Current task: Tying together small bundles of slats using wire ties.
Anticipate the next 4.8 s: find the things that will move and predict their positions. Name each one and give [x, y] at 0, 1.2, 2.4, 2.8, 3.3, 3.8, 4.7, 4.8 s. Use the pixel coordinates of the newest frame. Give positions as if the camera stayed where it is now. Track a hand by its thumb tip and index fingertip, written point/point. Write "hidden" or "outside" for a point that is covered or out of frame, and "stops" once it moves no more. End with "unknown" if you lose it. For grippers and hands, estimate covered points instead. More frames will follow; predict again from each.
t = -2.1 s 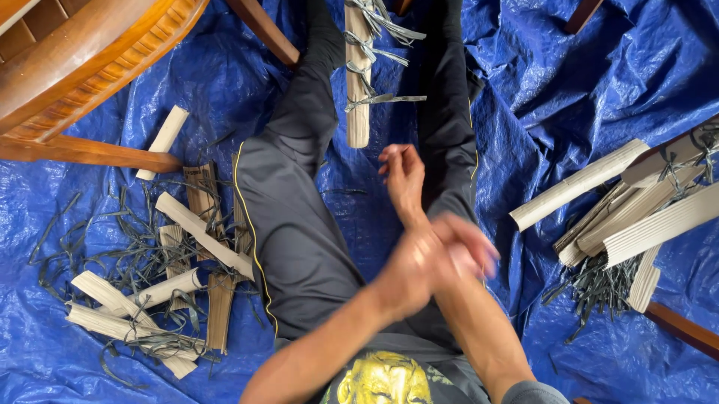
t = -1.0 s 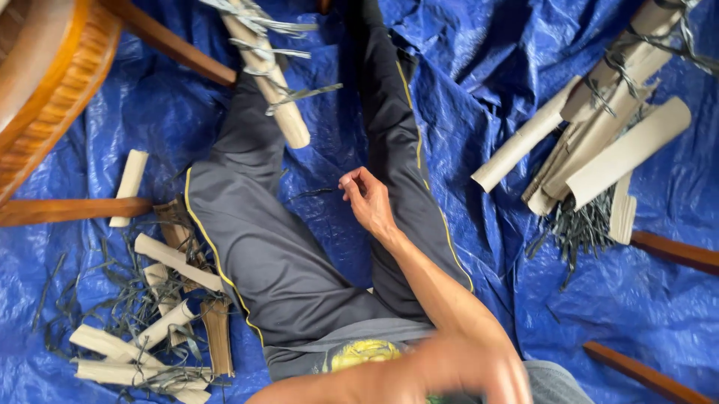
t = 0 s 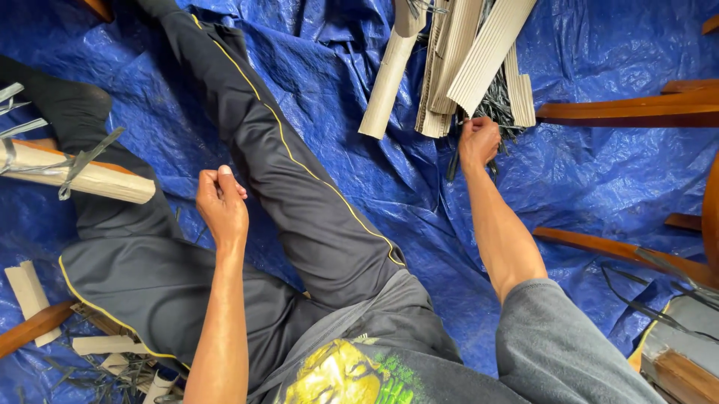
grey plastic tie strip: hidden [181, 229] [71, 190] [89, 220] [134, 189] [121, 198] [108, 204] [115, 202]
left hand: [224, 167]/[229, 184] [191, 231]/[217, 233] [82, 167]/[101, 150] [72, 200]/[81, 187] [102, 214]/[86, 208] [124, 216]/[104, 212] [113, 211]/[101, 211] [89, 212]/[84, 213]
right hand: [468, 119]/[473, 123] [214, 230]/[215, 230] [117, 156]/[111, 158] [124, 165]/[123, 160] [138, 176]/[126, 172] [124, 191]/[107, 189] [126, 197]/[104, 196] [126, 192]/[112, 193]

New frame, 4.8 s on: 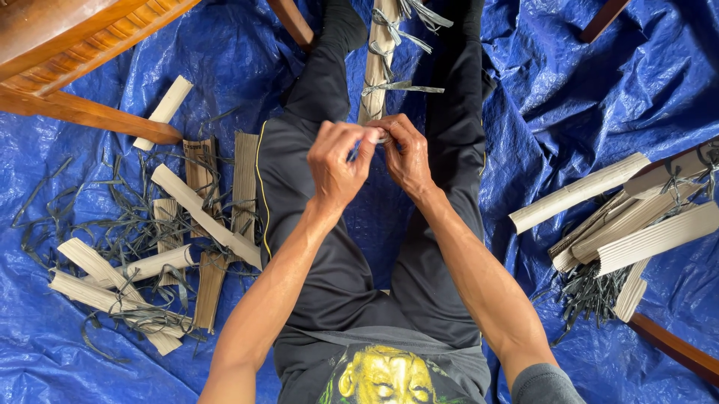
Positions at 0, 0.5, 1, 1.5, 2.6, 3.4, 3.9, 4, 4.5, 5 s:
grey plastic tie strip: [380, 135] [379, 118] [379, 113] [376, 115] [359, 102] [378, 104] [375, 109] [377, 111] [377, 108] [376, 104]
left hand: [375, 131]/[372, 129] [376, 112]/[368, 118] [357, 112]/[361, 113] [359, 128]/[361, 126] [315, 86]/[317, 90] [374, 103]/[375, 110] [369, 104]/[374, 109] [371, 105]/[375, 112] [370, 107]/[371, 114] [373, 110]/[366, 107]
right hand: [378, 130]/[372, 123] [383, 124]/[387, 119] [402, 111]/[405, 118] [404, 107]/[403, 116] [384, 104]/[389, 108] [396, 103]/[391, 114] [378, 119]/[371, 126] [379, 115]/[376, 123] [383, 109]/[380, 116] [382, 102]/[375, 116]

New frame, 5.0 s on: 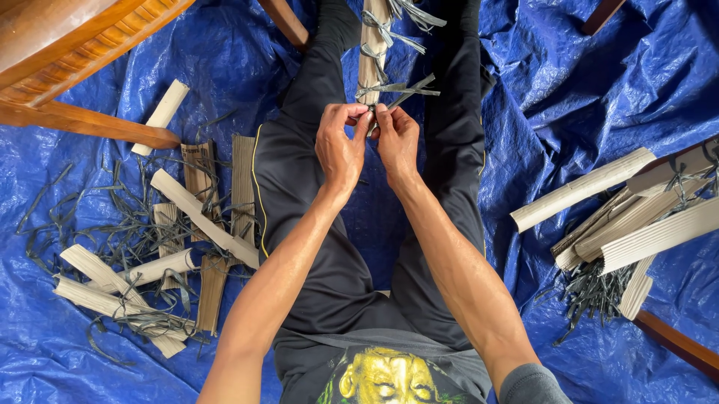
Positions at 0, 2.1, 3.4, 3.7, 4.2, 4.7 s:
grey plastic tie strip: [374, 108] [383, 76] stops
right hand: [381, 105]/[374, 120] [383, 182]/[378, 186] [371, 173]/[366, 173] [372, 173]/[367, 173] [379, 172]/[375, 172] [534, 209]/[527, 207]

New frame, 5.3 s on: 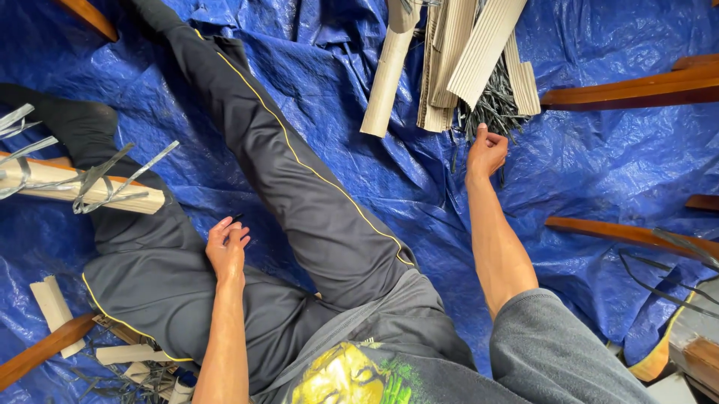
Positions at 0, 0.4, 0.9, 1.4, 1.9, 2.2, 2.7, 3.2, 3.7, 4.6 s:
grey plastic tie strip: hidden [472, 141] [282, 172] [210, 202] [265, 156] [361, 133] hidden hidden hidden hidden
long curled corrugated cardboard strip: [389, 74] [389, 74] [389, 74] [389, 74] [389, 74] [389, 74] [370, 58] [459, 23] [444, 25] [444, 25]
left hand: [238, 224]/[231, 217] [236, 225]/[230, 217] [227, 223]/[246, 214] [216, 251]/[235, 258] [247, 262]/[249, 264] [257, 254]/[257, 256] [273, 241]/[272, 240] [278, 239]/[277, 239] [191, 249]/[185, 246] outside
right hand: [484, 124]/[488, 136] [471, 146]/[459, 151] [308, 212]/[305, 222] [247, 231]/[243, 237] [271, 163]/[266, 169] [382, 75]/[379, 78] [366, 70]/[387, 64] [466, 42]/[465, 46] [475, 22]/[503, 1] [392, 75]/[403, 39]

